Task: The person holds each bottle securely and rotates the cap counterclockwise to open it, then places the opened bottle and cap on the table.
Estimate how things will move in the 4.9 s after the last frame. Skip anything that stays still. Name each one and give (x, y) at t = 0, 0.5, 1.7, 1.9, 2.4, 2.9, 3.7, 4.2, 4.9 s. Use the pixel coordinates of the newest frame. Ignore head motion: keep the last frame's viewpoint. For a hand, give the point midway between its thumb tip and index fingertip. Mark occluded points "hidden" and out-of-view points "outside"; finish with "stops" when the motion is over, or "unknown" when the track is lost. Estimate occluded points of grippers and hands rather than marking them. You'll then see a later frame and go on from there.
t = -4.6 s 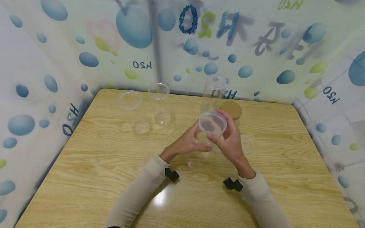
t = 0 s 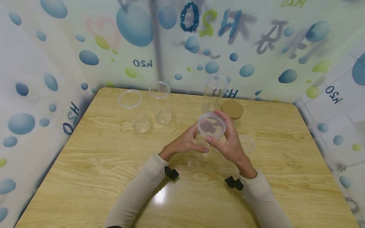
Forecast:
clear plastic jar: (205, 137) (206, 137) (208, 132) (208, 132) (205, 131) (202, 127) (193, 110) (194, 105) (193, 103)
translucent plastic screw lid: (212, 125) (213, 125) (216, 123) (216, 123) (225, 117) (235, 114) (247, 111) (249, 113) (249, 121)
left hand: (208, 133) (208, 132) (209, 131) (208, 131) (206, 130) (201, 125) (190, 106) (192, 101) (190, 98)
right hand: (208, 124) (210, 120) (210, 123) (211, 123) (219, 116) (232, 111) (244, 108) (246, 111) (246, 117)

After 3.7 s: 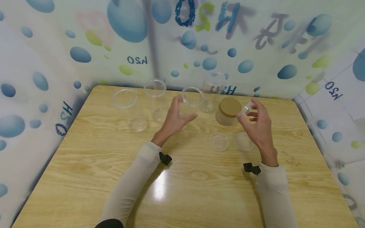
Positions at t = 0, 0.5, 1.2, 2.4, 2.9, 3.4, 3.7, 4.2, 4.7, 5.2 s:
clear plastic jar: (190, 108) (191, 103) (190, 101) (182, 96) stops
translucent plastic screw lid: (246, 110) (248, 112) (248, 119) (245, 124) stops
left hand: (187, 105) (189, 99) (187, 96) (178, 91) (190, 89) (203, 96) (205, 98) (206, 92) stops
right hand: (242, 106) (244, 109) (244, 115) (244, 123) stops

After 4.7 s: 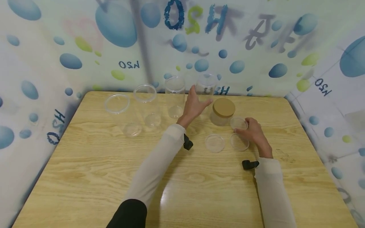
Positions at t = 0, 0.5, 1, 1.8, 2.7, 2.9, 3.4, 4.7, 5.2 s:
clear plastic jar: (205, 93) (204, 94) (203, 97) (196, 116) (202, 133) (204, 133) (203, 129) (203, 132) (203, 134)
translucent plastic screw lid: (207, 80) (207, 81) (206, 84) (201, 103) (210, 123) (211, 123) (210, 118) (210, 121) (209, 122)
left hand: (200, 91) (200, 91) (199, 94) (194, 113) (199, 129) (203, 130) (201, 126) (205, 129) (205, 131)
right hand: (238, 124) (238, 124) (237, 124) (240, 119) (223, 112) (213, 120) (205, 119) stops

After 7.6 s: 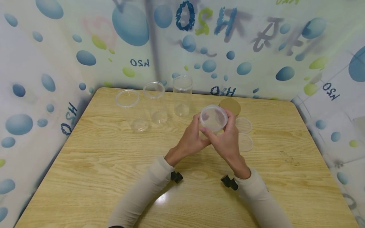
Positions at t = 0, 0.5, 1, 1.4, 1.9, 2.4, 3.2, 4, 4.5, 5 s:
clear plastic jar: (207, 131) (207, 131) (207, 131) (206, 131) (206, 133) (205, 134) (204, 139) (205, 144) (204, 141) (202, 123)
translucent plastic screw lid: (214, 118) (214, 118) (213, 119) (212, 119) (212, 120) (211, 121) (211, 124) (212, 129) (210, 125) (206, 109)
left hand: (208, 125) (209, 126) (209, 127) (208, 128) (208, 129) (208, 129) (208, 131) (208, 138) (206, 133) (203, 119)
right hand: (208, 118) (208, 118) (208, 118) (208, 119) (207, 120) (207, 122) (205, 123) (208, 128) (215, 118) (217, 112)

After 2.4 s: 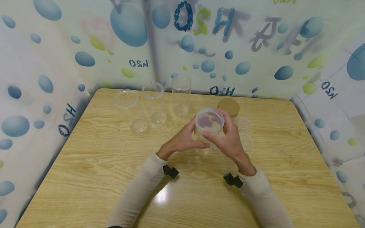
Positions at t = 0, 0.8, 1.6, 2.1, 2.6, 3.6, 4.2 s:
clear plastic jar: (204, 134) (203, 138) (204, 144) (203, 141) (201, 123) (205, 125) (206, 126)
translucent plastic screw lid: (210, 121) (210, 124) (211, 129) (209, 124) (205, 109) (213, 113) (213, 114)
left hand: (207, 129) (207, 131) (207, 138) (205, 133) (201, 119) (206, 122) (207, 122)
right hand: (206, 122) (204, 123) (207, 128) (214, 118) (216, 112) (211, 114) (211, 113)

